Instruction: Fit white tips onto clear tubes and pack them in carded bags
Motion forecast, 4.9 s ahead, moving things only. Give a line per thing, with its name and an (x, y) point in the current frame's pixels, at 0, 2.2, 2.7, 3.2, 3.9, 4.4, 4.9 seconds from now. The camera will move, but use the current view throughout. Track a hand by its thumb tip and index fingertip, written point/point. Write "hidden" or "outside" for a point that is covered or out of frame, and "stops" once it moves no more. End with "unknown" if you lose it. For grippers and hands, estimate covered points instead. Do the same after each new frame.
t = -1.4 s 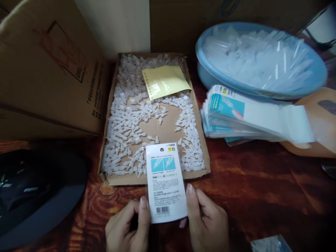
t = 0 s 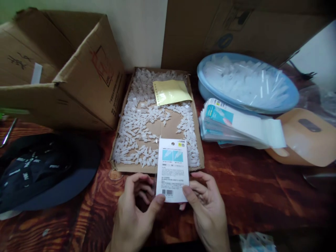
clear plastic tube: hidden hidden hidden hidden (184, 73) (186, 64) (182, 61)
small white tip: hidden hidden hidden hidden (156, 56) (165, 38) (169, 42)
left hand: (161, 190)/(149, 179) (155, 187)/(159, 185) (177, 144)/(178, 133) (180, 136)/(181, 128) (166, 41)/(171, 58) (179, 13)/(177, 36) (182, 8)/(176, 35)

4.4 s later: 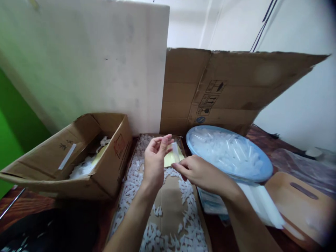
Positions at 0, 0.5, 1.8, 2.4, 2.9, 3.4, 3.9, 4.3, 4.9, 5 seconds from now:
clear plastic tube: (176, 153) (172, 158) (174, 154) (171, 156) (166, 173) (172, 162) (173, 163) (170, 156) (168, 153) (164, 150)
small white tip: (162, 143) (164, 147) (171, 154) hidden hidden hidden hidden hidden hidden hidden
left hand: (168, 137)/(168, 140) (169, 137)/(167, 141) (174, 152)/(174, 150) (172, 155)/(173, 154) (161, 189)/(160, 184) (164, 166)/(166, 162) (168, 166)/(170, 161) (166, 160)/(166, 155) (160, 154)/(160, 153) (161, 153)/(162, 150)
right hand: (172, 163)/(187, 181) (176, 151)/(182, 165) (176, 154)/(175, 159) (171, 154)/(184, 161) (167, 174)/(172, 176) (167, 163)/(168, 163) (167, 167)/(172, 159) (165, 161)/(171, 152) (173, 146)/(175, 152) (174, 146)/(175, 147)

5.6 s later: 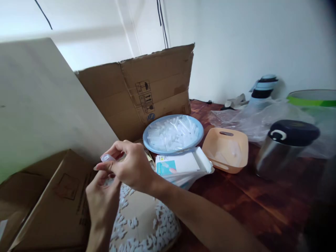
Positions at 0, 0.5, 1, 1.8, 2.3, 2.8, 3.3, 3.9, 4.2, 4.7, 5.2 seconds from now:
carded bag with teal print: (177, 165) (177, 165) (102, 158) (74, 170) (90, 163) (89, 163) (90, 159) (79, 166) (73, 167) (49, 172) (58, 172)
clear plastic tube: (108, 160) (131, 135) (148, 119) (122, 137) (108, 150) (100, 156) (93, 152) (85, 157) (81, 158) (65, 157) (61, 159)
white adhesive liner strip: hidden hidden (142, 139) (105, 142) (118, 138) (124, 139) (118, 129) (115, 134) (110, 133) (88, 124) (68, 132)
left hand: (123, 170)/(119, 170) (160, 164)/(155, 165) (99, 162)/(102, 157) (66, 167)/(77, 160) (77, 169)/(84, 164) (90, 169)/(87, 162) (87, 167)/(89, 160) (68, 169)/(83, 164) (61, 165)/(76, 163) (54, 168)/(70, 156) (58, 167)/(76, 156)
right hand: (89, 167)/(106, 161) (116, 137)/(114, 131) (143, 118)/(141, 107) (121, 136)/(134, 129) (118, 145)/(117, 143) (118, 150)/(111, 146) (118, 155)/(106, 134) (117, 159)/(102, 140) (117, 162)/(96, 152) (169, 125)/(172, 125) (193, 136)/(199, 137)

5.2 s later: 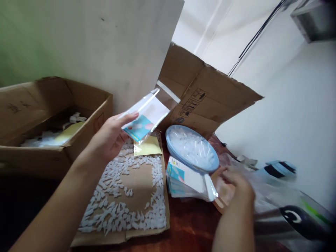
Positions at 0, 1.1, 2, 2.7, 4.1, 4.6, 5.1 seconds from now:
carded bag with teal print: (145, 118) (169, 140) (142, 100) hidden (172, 175) (189, 169) (184, 170)
clear plastic tube: (142, 106) (170, 131) hidden hidden hidden hidden hidden
clear plastic tube: hidden (165, 147) (147, 106) hidden hidden hidden hidden
white adhesive liner strip: (169, 92) (230, 134) (185, 69) hidden hidden (117, 116) hidden
left hand: (142, 112)/(147, 111) (162, 134)/(168, 131) (139, 104)/(135, 103) unknown
right hand: (221, 164)/(228, 170) (244, 139)/(199, 131) (229, 128)/(219, 142) (212, 131)/(208, 144) (162, 145)/(152, 141) (191, 135)/(188, 133) (182, 138)/(177, 136)

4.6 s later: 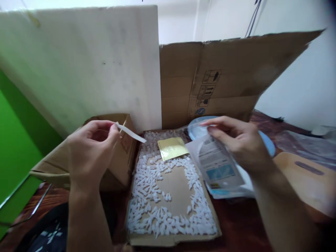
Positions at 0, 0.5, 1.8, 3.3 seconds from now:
carded bag with teal print: (215, 165) (209, 168) (168, 170) (180, 233)
left hand: (120, 125)/(117, 125) (77, 145)/(79, 142) (149, 176)/(147, 171) outside
right hand: (206, 128)/(201, 126) (197, 134)/(191, 133) (181, 164)/(178, 164) unknown

